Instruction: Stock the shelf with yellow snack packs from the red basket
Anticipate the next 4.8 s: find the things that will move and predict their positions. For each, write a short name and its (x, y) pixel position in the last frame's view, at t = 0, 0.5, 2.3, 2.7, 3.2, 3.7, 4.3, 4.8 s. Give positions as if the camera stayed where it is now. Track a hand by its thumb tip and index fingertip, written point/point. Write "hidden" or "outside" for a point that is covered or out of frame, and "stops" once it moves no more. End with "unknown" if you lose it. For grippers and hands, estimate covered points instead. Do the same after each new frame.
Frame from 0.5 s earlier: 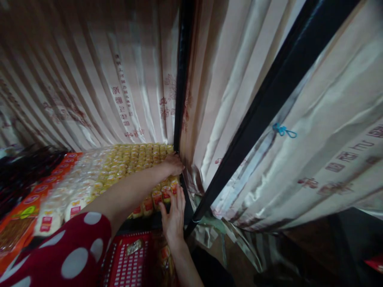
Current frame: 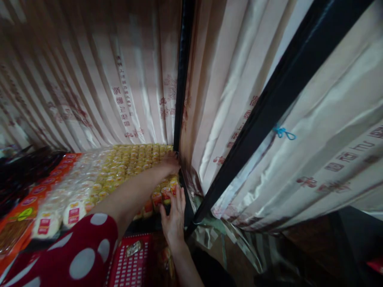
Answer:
yellow snack pack: (133, 249) (133, 249) (133, 249) hidden hidden hidden (133, 246) (144, 215)
left hand: (180, 167)/(179, 166) (176, 208)/(184, 201) (126, 285)/(133, 282) unknown
right hand: (166, 204)/(166, 192) (169, 203)/(169, 190) (140, 271)/(138, 273) (141, 264)/(137, 260) (141, 263)/(138, 252) (145, 244)/(143, 238) (138, 269)/(138, 250) (153, 234)/(152, 218)

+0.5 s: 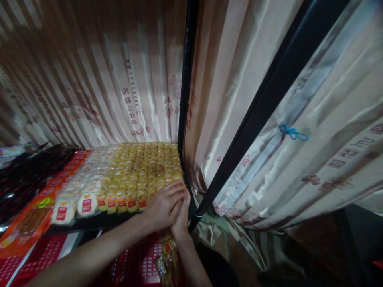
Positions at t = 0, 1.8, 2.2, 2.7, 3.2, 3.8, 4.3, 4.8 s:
yellow snack pack: (139, 240) (139, 240) hidden hidden hidden (139, 237) (150, 208) (159, 198)
left hand: (180, 201)/(188, 195) (134, 271)/(139, 269) unknown
right hand: (173, 198)/(174, 185) (146, 259)/(144, 260) (147, 254)/(143, 250) (147, 253)/(144, 243) (150, 236)/(148, 231) (145, 254)/(145, 239) (159, 224)/(158, 209) (180, 196)/(176, 191)

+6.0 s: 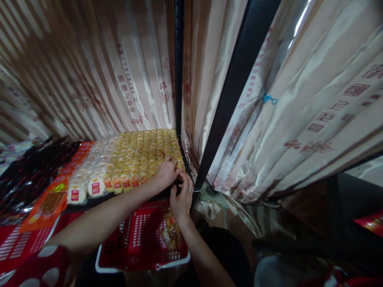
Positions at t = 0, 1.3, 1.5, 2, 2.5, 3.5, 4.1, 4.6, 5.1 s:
yellow snack pack: hidden hidden hidden hidden hidden (154, 213) (166, 149) (181, 138) (182, 144)
left hand: (179, 168)/(177, 167) (173, 178)/(177, 175) (158, 198)/(163, 197) (161, 232)/(164, 231) (175, 235)/(173, 233) (152, 209)/(152, 208) (168, 146)/(164, 148) (183, 137)/(181, 135) (184, 140)/(185, 138)
right hand: (178, 186)/(180, 173) (177, 187)/(178, 176) (164, 200)/(160, 191) (163, 227)/(162, 225) (165, 227)/(163, 226) (155, 224)/(153, 217) (174, 170)/(180, 159) (180, 165)/(185, 157) (179, 165)/(181, 159)

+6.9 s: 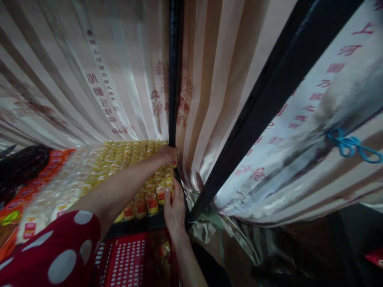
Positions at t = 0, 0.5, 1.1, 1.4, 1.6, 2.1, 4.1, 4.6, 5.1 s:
left hand: (173, 160)/(176, 157) (174, 159)/(177, 161) (173, 162)/(177, 158) (173, 158)/(178, 155) (166, 176)/(176, 173) (124, 277)/(134, 279) (153, 237)/(152, 233) unknown
right hand: (170, 190)/(173, 179) (168, 190)/(172, 179) (170, 190)/(175, 179) (171, 192)/(177, 180) (171, 196)/(177, 181) (137, 271)/(134, 282) (150, 250)/(143, 249) (149, 251)/(142, 249) (150, 245)/(144, 239)

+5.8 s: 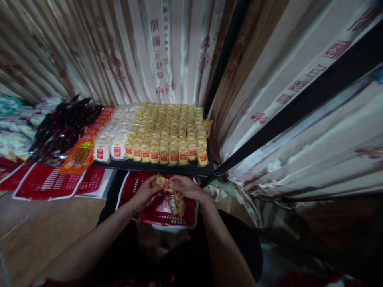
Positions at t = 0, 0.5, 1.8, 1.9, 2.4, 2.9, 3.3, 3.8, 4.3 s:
yellow snack pack: (165, 184) (170, 166) (210, 117) (209, 118) (208, 121) (207, 118) stops
left hand: (165, 185)/(164, 181) (170, 166)/(168, 155) (210, 116)/(208, 112) (209, 117)/(208, 114) (208, 121)/(207, 119) (205, 121)/(209, 121) (169, 194)/(175, 197) unknown
right hand: (169, 185)/(168, 185) (175, 169)/(173, 163) (210, 122)/(215, 118) (209, 122)/(214, 118) (208, 123)/(211, 118) (211, 126)/(211, 117) (177, 188)/(173, 187) unknown

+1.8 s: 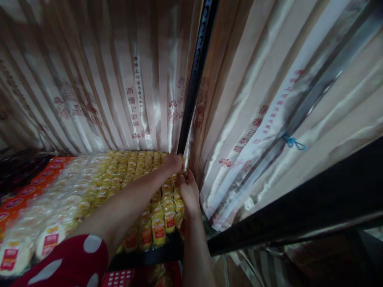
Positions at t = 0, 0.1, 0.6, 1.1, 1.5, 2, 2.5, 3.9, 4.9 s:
left hand: (182, 165)/(180, 160) (181, 167)/(179, 162) (180, 170)/(179, 167) (176, 180)/(181, 178) outside unknown
right hand: (183, 175)/(187, 168) (182, 176)/(186, 168) (181, 176)/(183, 168) (184, 192)/(183, 177) outside unknown

